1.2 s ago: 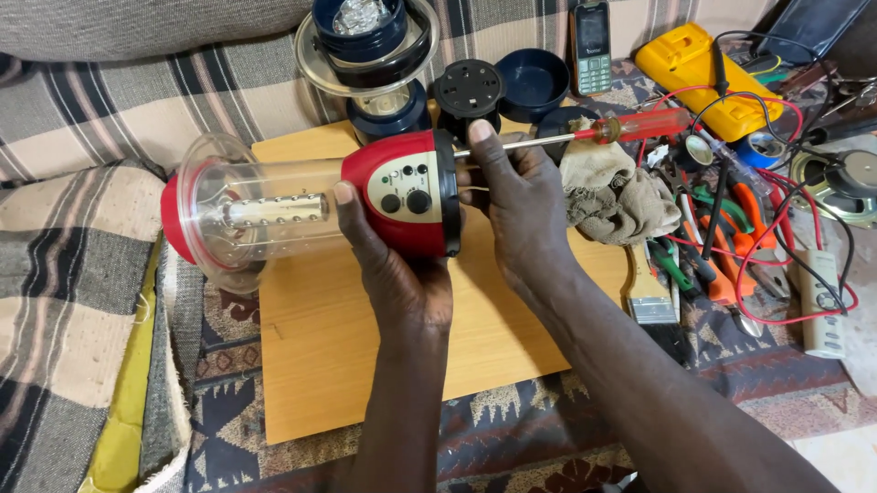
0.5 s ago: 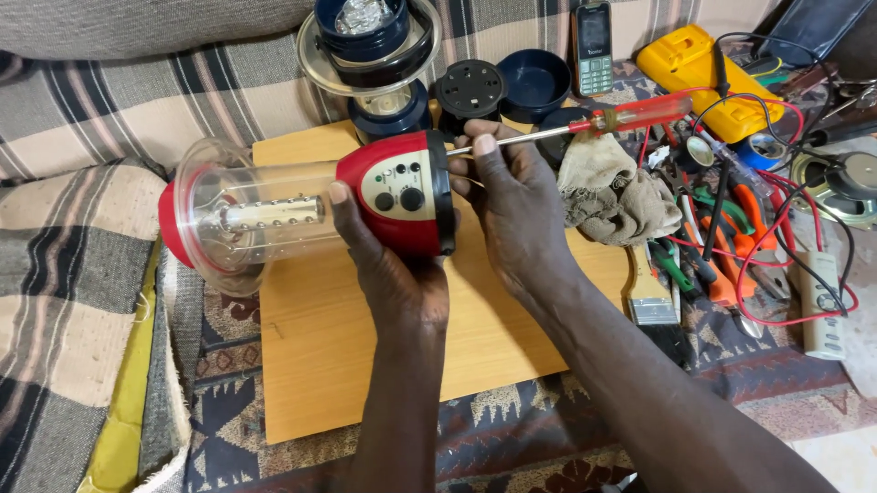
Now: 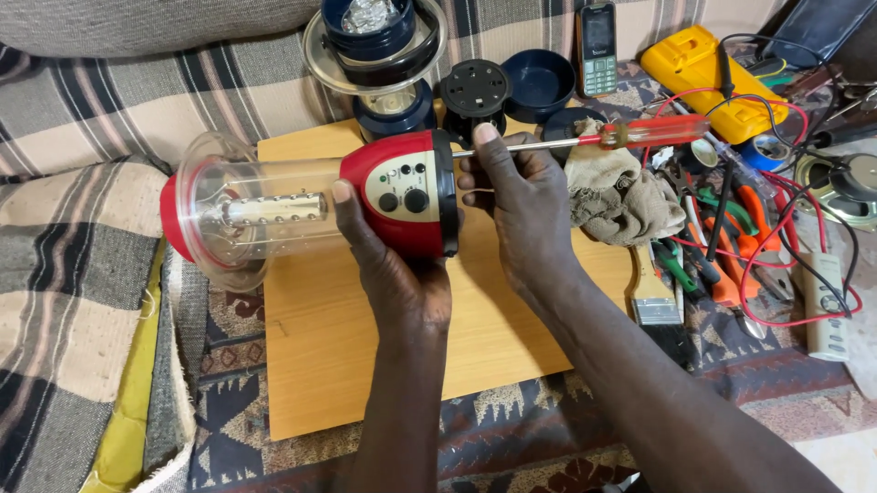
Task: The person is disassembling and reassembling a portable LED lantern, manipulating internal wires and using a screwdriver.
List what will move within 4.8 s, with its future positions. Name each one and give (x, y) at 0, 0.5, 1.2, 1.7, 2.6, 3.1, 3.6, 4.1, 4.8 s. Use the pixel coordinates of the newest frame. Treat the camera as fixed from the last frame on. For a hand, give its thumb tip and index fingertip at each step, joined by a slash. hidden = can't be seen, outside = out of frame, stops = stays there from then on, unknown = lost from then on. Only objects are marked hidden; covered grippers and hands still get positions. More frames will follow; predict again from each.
red LED lantern with clear globe and black base: (329, 204) (260, 207) (224, 207) (185, 211) (179, 214) (207, 199) (211, 200) (225, 198) (226, 207)
red-handled screwdriver: (589, 140) (555, 125) (489, 168) (449, 162) (442, 179) (458, 168) (469, 169) (475, 167) (473, 163)
left hand: (333, 176)/(380, 163) (234, 213)/(291, 155) (187, 224)/(253, 167) (135, 245)/(218, 179) (156, 219)/(220, 163) (167, 227)/(234, 158) (181, 221)/(230, 171) (202, 214)/(250, 155) (212, 205)/(265, 151)
right hand: (485, 130)/(479, 155) (527, 119)/(502, 125) (489, 155)/(496, 123) (517, 145)/(540, 112) (514, 169)/(538, 133) (516, 154)/(538, 116) (524, 158)/(547, 118) (521, 144)/(556, 109) (512, 159)/(560, 97)

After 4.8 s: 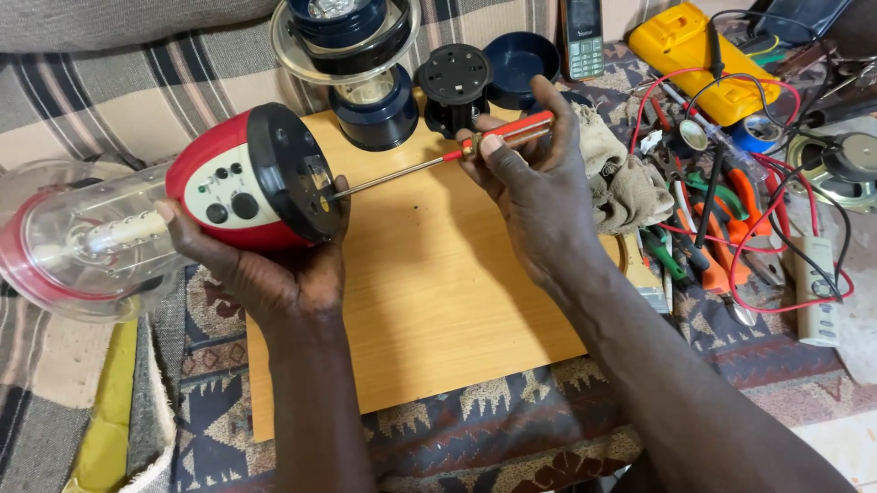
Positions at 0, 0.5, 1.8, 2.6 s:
right hand: (492, 150)/(542, 84) (484, 136)/(531, 92) (496, 127)/(520, 96) (466, 142)/(505, 108)

